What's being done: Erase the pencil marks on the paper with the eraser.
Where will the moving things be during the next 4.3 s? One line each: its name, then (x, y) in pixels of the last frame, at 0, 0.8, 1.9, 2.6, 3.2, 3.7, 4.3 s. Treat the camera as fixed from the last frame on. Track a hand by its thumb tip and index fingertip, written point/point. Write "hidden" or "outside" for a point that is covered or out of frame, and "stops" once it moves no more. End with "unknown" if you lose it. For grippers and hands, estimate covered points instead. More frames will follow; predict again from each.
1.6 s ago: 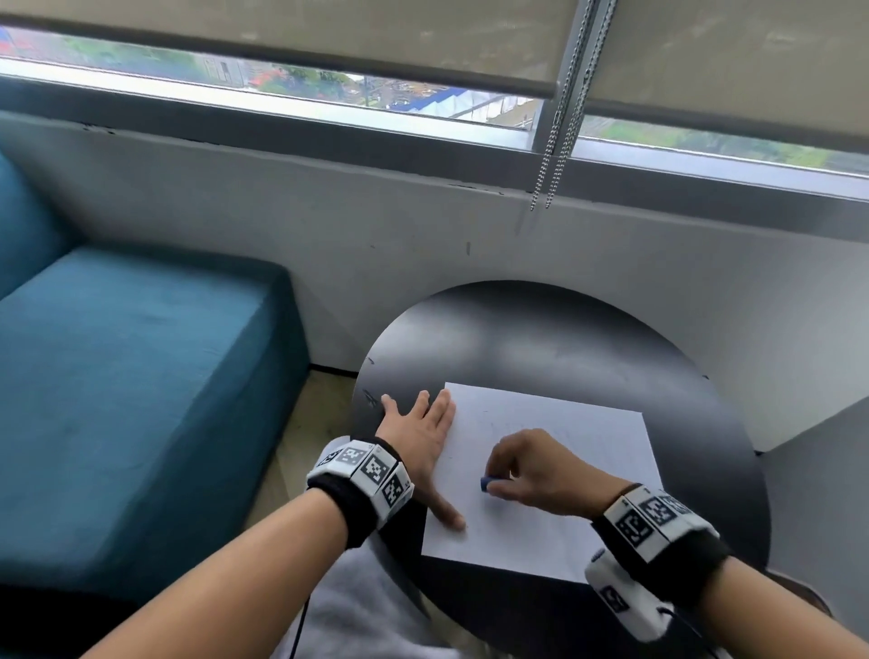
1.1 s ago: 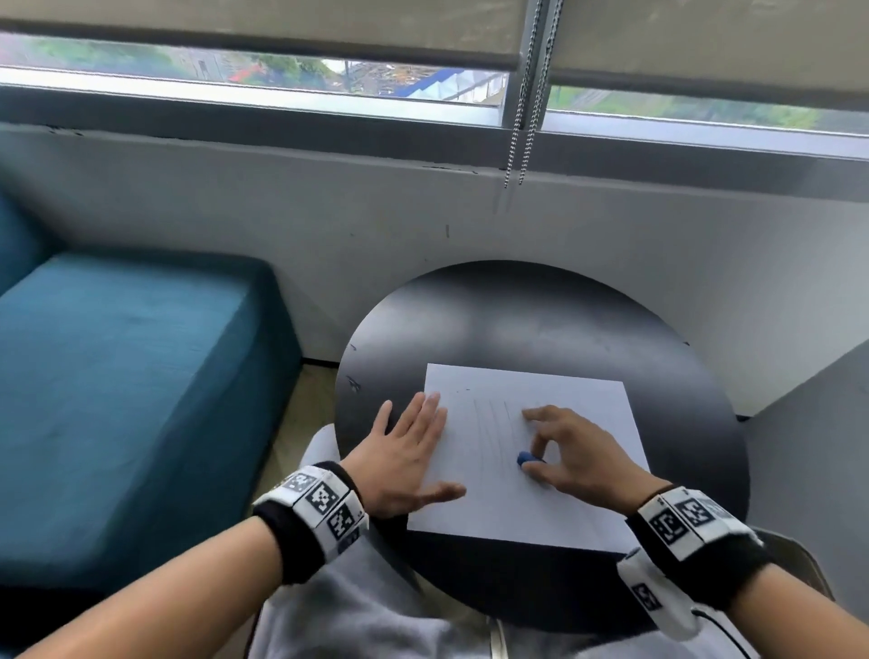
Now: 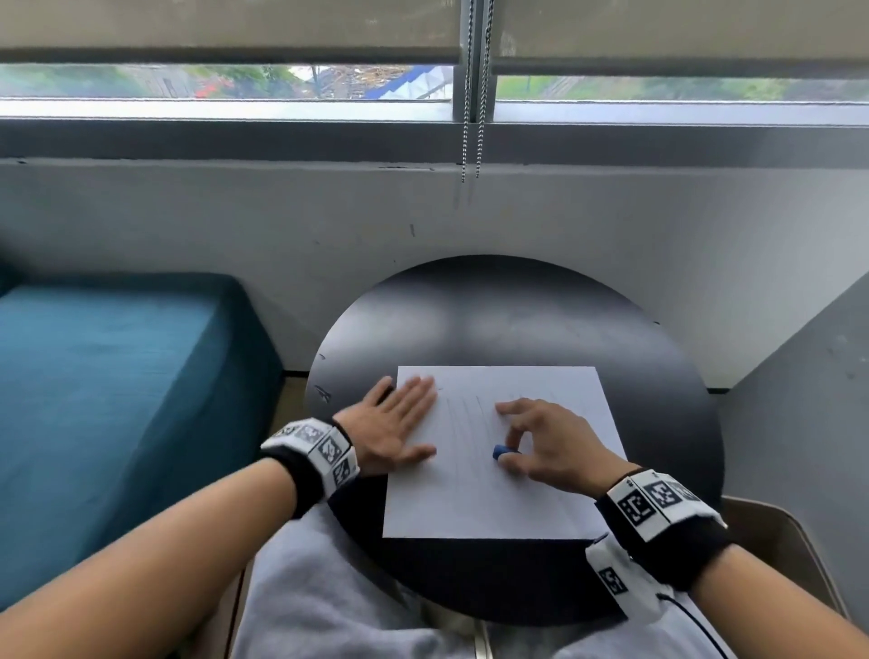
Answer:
small blue eraser: (500, 452) (501, 451) (502, 450) (502, 447) (455, 487) (454, 461) (453, 454)
left hand: (439, 445)/(436, 388) (457, 534)/(483, 461) (467, 428)/(459, 380) (440, 491)/(436, 383) (442, 511)/(441, 384) (441, 510)/(439, 381) (441, 509)/(434, 379)
right hand: (495, 456)/(511, 462) (498, 456)/(509, 462) (499, 457)/(511, 460) (501, 453)/(513, 454) (454, 487)/(469, 492) (454, 461)/(465, 463) (455, 456)/(464, 457)

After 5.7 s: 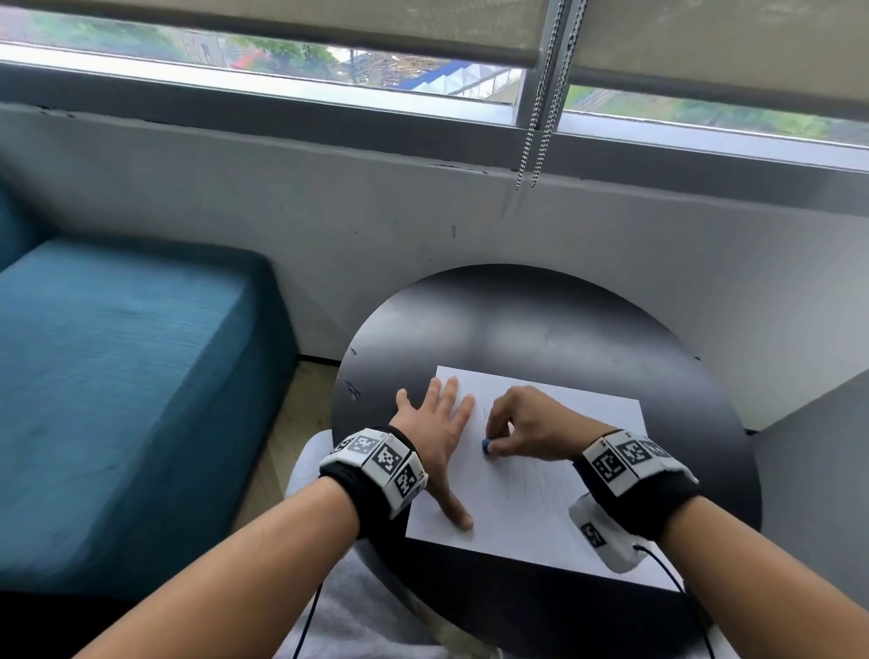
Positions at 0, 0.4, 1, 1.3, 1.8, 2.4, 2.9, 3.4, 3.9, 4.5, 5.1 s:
small blue eraser: (486, 447) (488, 451) (481, 397) (482, 397) (487, 427) (486, 450) (483, 430) (489, 438) (496, 457) (499, 474) (494, 463)
right hand: (489, 450)/(495, 451) (490, 455)/(496, 453) (483, 403)/(485, 400) (484, 404)/(485, 400) (489, 429)/(492, 424) (488, 454)/(490, 448) (486, 436)/(489, 432) (491, 440)/(492, 435) (499, 458)/(502, 455) (503, 476)/(505, 475) (498, 466)/(500, 464)

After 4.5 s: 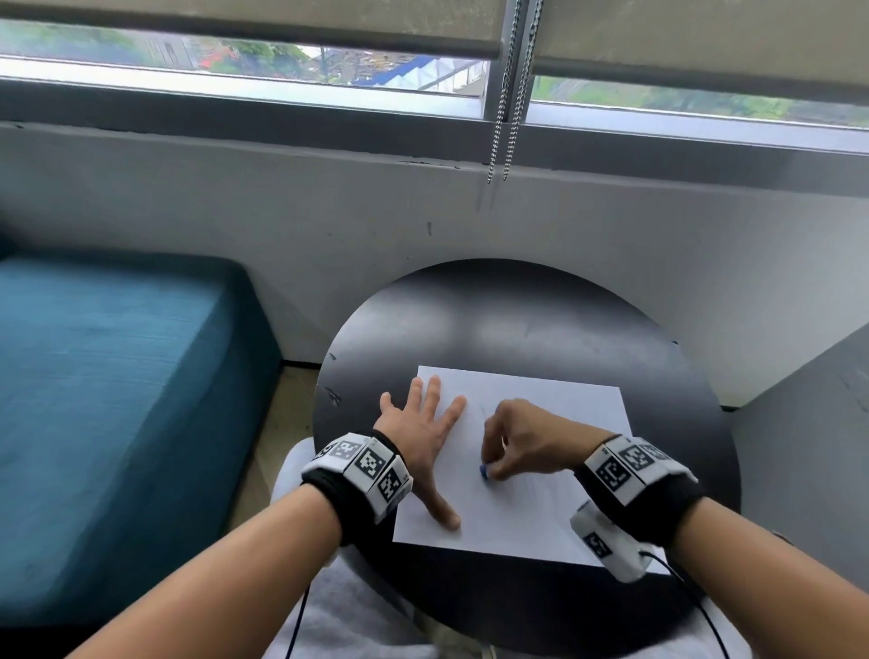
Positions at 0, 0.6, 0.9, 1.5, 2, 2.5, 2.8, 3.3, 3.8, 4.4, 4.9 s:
small blue eraser: (485, 472) (479, 461) (468, 398) (462, 451) (472, 479) (472, 438) (482, 457) (486, 466) (489, 461) (488, 455) (489, 439)
right hand: (489, 474)/(491, 472) (483, 464)/(485, 462) (468, 404)/(471, 403) (465, 453)/(466, 450) (475, 481)/(476, 477) (477, 440)/(476, 437) (488, 461)/(489, 459) (492, 469)/(495, 467) (493, 465)/(499, 465) (491, 457)/(492, 454) (493, 445)/(494, 440)

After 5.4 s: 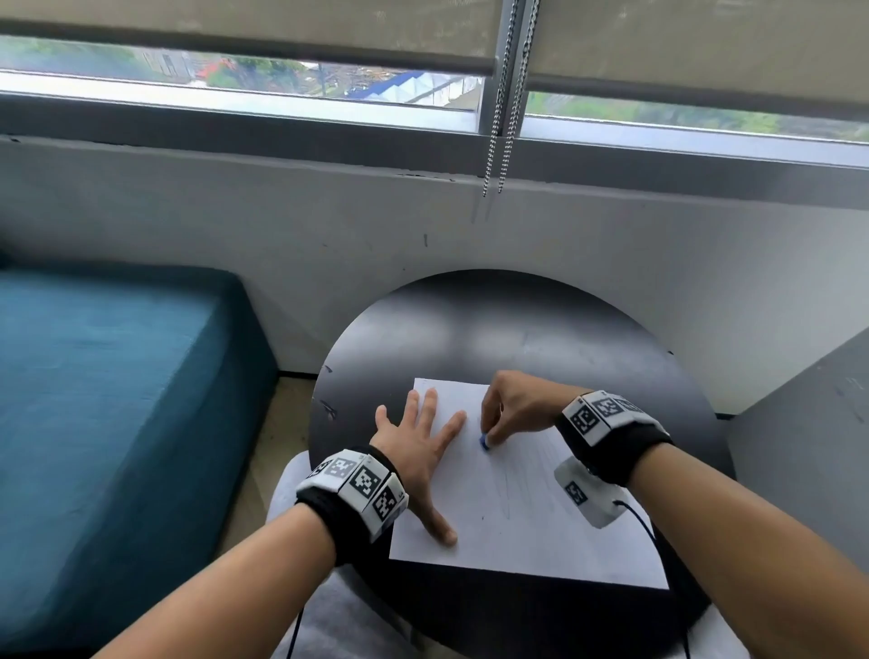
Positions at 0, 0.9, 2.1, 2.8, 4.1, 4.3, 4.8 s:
small blue eraser: (485, 443) (482, 433) (497, 486) (501, 511) (487, 514) (527, 480) (562, 506)
left hand: (447, 543)/(459, 408) (445, 545)/(459, 408) (445, 546)/(468, 411) (445, 547)/(468, 412) (445, 546)/(458, 406) (445, 545)/(459, 407) (439, 533)/(441, 415)
right hand: (487, 444)/(488, 438) (485, 436)/(486, 430) (503, 486)/(501, 483) (506, 514)/(502, 507) (492, 516)/(491, 512) (526, 486)/(537, 486) (555, 513)/(562, 513)

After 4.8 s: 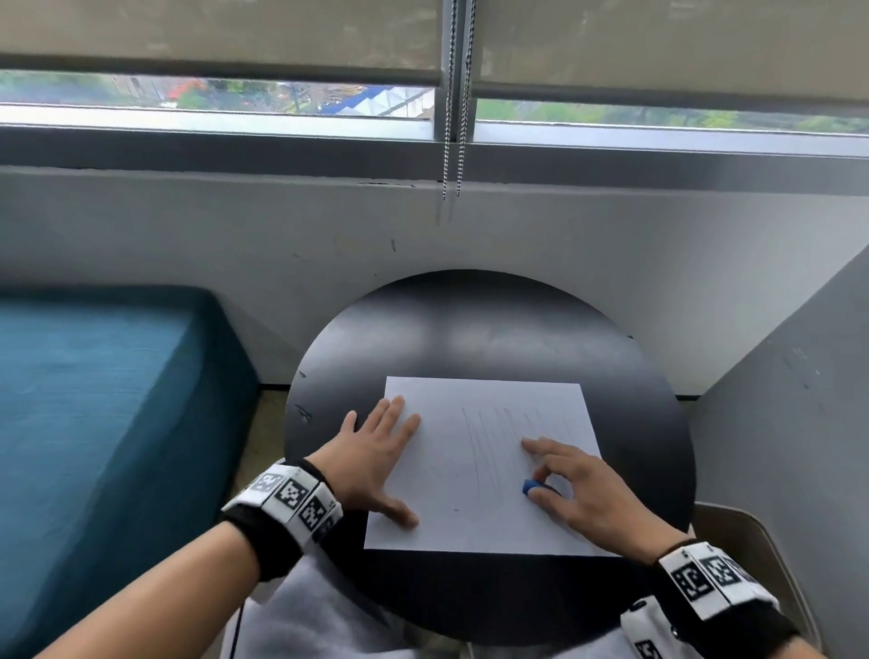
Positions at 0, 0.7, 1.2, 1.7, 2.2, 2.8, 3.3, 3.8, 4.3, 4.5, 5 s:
small blue eraser: (531, 486) (533, 488) (533, 488) (534, 488) (533, 489) (532, 489) (494, 482) (477, 475) (481, 497) (473, 465) (474, 473)
left hand: (415, 522)/(414, 411) (458, 481)/(452, 416) (467, 472)/(463, 410) (474, 462)/(468, 406) (451, 478)/(452, 414) (470, 449)/(447, 391) (459, 532)/(459, 404) (458, 533)/(458, 403) (459, 533)/(451, 400) stops
right hand: (525, 494)/(531, 493) (527, 496)/(537, 497) (530, 498)/(537, 496) (529, 499)/(536, 494) (528, 498)/(536, 495) (528, 499)/(536, 497) (488, 480)/(491, 478) (478, 477)/(483, 478) (483, 500)/(484, 498) (479, 466)/(482, 467) (477, 473)/(476, 469)

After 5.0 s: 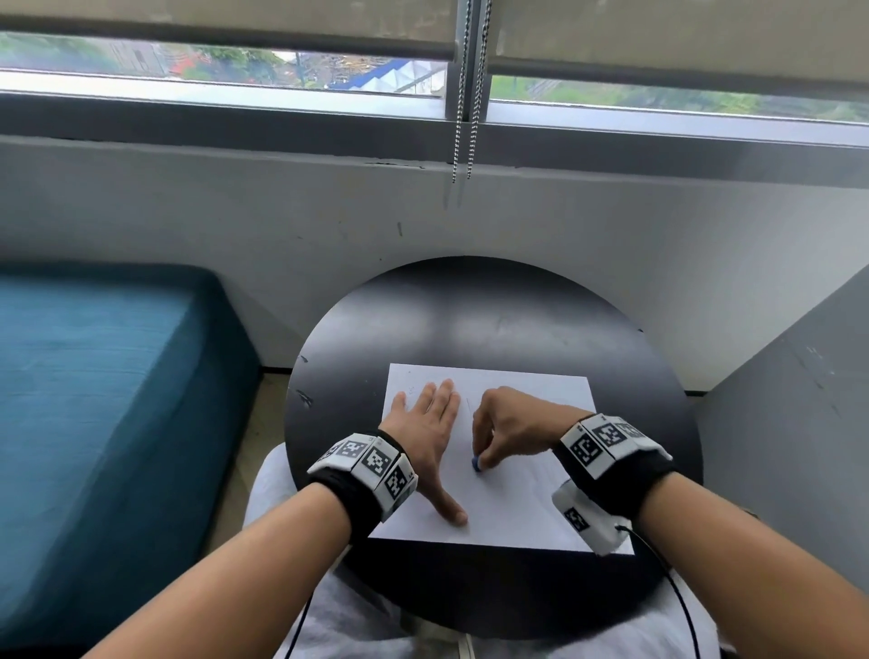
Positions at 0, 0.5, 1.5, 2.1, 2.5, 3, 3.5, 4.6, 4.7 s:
small blue eraser: (477, 463) (473, 430) (473, 419) (470, 393) (468, 409) (468, 394) (474, 412) (491, 454) (491, 466)
right hand: (480, 464)/(478, 460) (475, 436)/(474, 431) (475, 421)/(475, 418) (471, 396)/(472, 394) (472, 411)/(473, 407) (472, 400)/(473, 396) (478, 416)/(476, 411) (496, 459)/(491, 454) (496, 471)/(491, 461)

